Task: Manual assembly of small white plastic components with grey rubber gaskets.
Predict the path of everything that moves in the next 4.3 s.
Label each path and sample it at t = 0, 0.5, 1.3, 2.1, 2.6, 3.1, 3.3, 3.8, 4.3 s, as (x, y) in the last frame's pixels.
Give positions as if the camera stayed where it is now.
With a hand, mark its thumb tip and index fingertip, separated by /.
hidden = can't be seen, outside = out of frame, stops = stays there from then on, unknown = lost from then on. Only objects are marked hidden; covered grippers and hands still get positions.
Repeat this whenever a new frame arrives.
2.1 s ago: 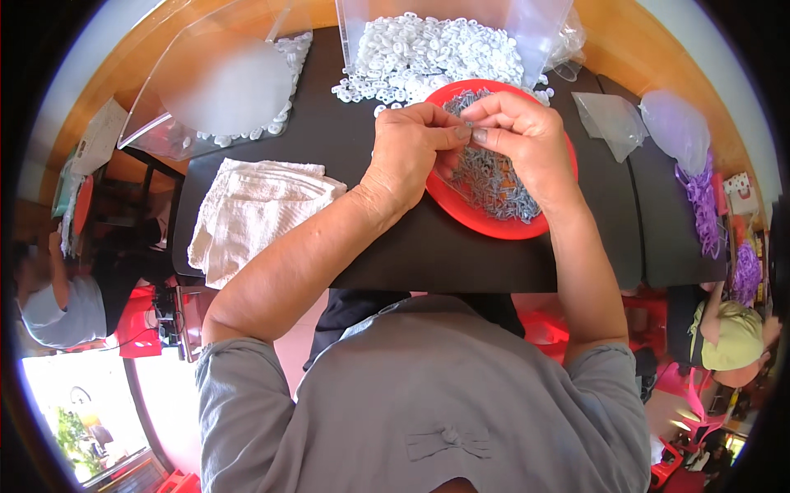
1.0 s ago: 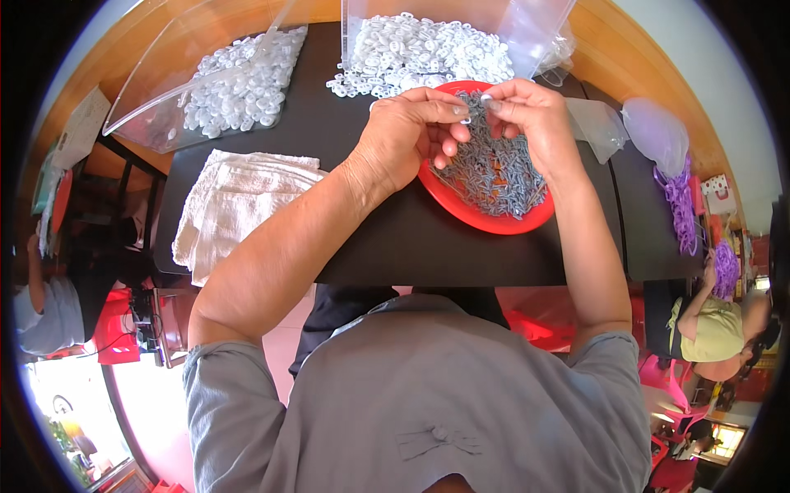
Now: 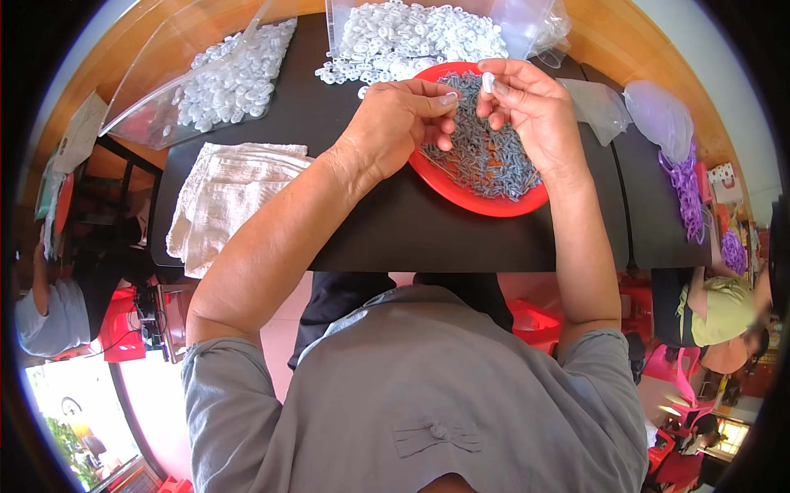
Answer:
small white plastic component: (488, 83) (475, 91) (464, 100) (468, 94) (463, 94) (458, 96) (461, 94) (475, 108) (469, 111)
left hand: (448, 96)/(454, 101) (444, 88)/(449, 95) (453, 95)/(454, 97) (448, 96)/(447, 99) (453, 96)/(450, 99) (449, 93)/(449, 99) (454, 95)/(451, 99) (484, 123)/(479, 99) (478, 127)/(473, 103)
right hand: (498, 84)/(483, 73) (482, 96)/(475, 84) (474, 99)/(461, 88) (477, 94)/(469, 82) (472, 97)/(464, 84) (480, 87)/(468, 85) (474, 92)/(463, 98) (489, 100)/(480, 113) (481, 102)/(477, 122)

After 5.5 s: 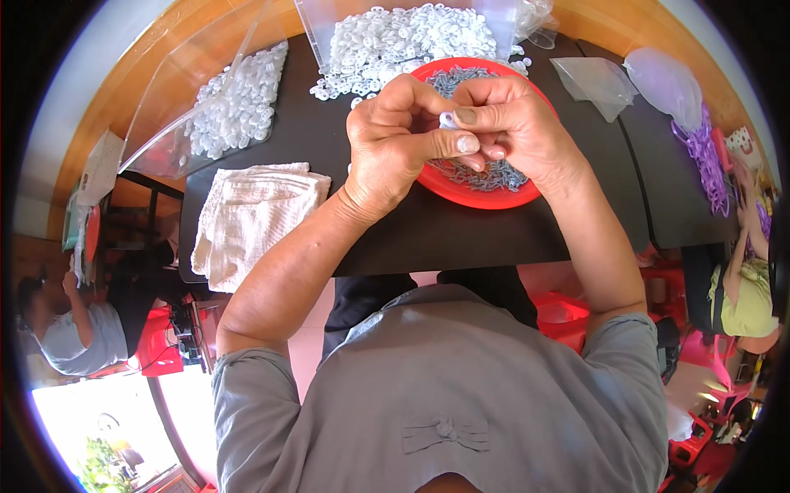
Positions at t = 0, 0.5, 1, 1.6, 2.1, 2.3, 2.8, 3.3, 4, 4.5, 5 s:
small white plastic component: (448, 121) (442, 99) (441, 83) (445, 91) (461, 79) (459, 80) (449, 86) (445, 81) (449, 81) (456, 80) (448, 87)
left hand: (470, 142)/(452, 117) (463, 112)/(449, 96) (436, 91)/(437, 102) (433, 99)/(437, 109) (434, 89)/(435, 100) (434, 91)/(435, 102) (438, 92)/(442, 105) (433, 88)/(438, 98) (438, 85)/(442, 97) (443, 85)/(446, 96) (442, 94)/(442, 102)
right hand: (460, 108)/(458, 126) (455, 87)/(458, 109) (454, 80)/(451, 92) (451, 86)/(449, 101) (466, 73)/(463, 87) (463, 76)/(460, 88) (459, 81)/(454, 93) (459, 77)/(453, 91) (459, 78)/(454, 89) (467, 76)/(461, 88) (453, 80)/(451, 95)

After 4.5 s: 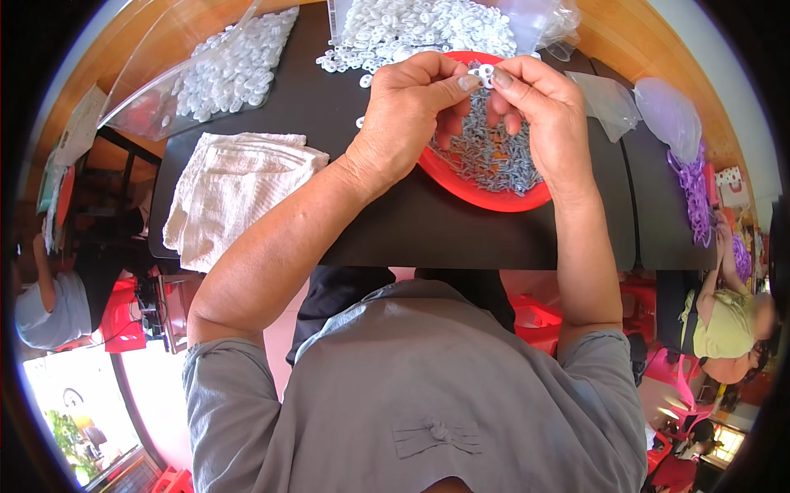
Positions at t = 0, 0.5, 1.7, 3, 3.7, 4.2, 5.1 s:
small white plastic component: (485, 75) (476, 80) (476, 91) (474, 106) (471, 106) (470, 87) (478, 82)
left hand: (471, 78)/(471, 90) (468, 86)/(465, 94) (491, 110)/(478, 82) (488, 127)/(469, 105) (483, 127)/(463, 103) (481, 103)/(475, 79) (464, 86)/(467, 95)
right hand: (498, 74)/(488, 85) (484, 74)/(477, 89) (495, 79)/(480, 95) (487, 92)/(479, 109) (487, 94)/(478, 112) (488, 79)/(478, 90) (488, 79)/(481, 85)

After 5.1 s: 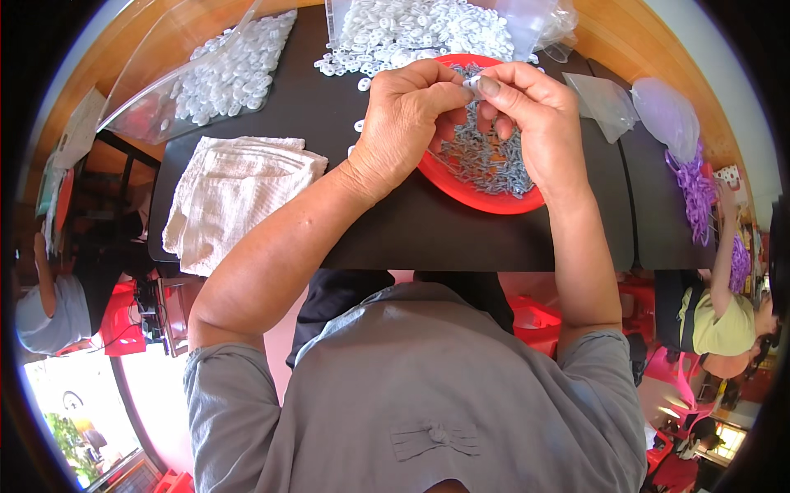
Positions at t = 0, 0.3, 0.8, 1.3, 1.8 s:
small white plastic component: (475, 85) (473, 89) (498, 86) (481, 115) hidden
right hand: (486, 82)/(479, 88) (485, 85)/(475, 92) (504, 83)/(497, 86) (489, 86)/(481, 86) (471, 95)/(470, 96)

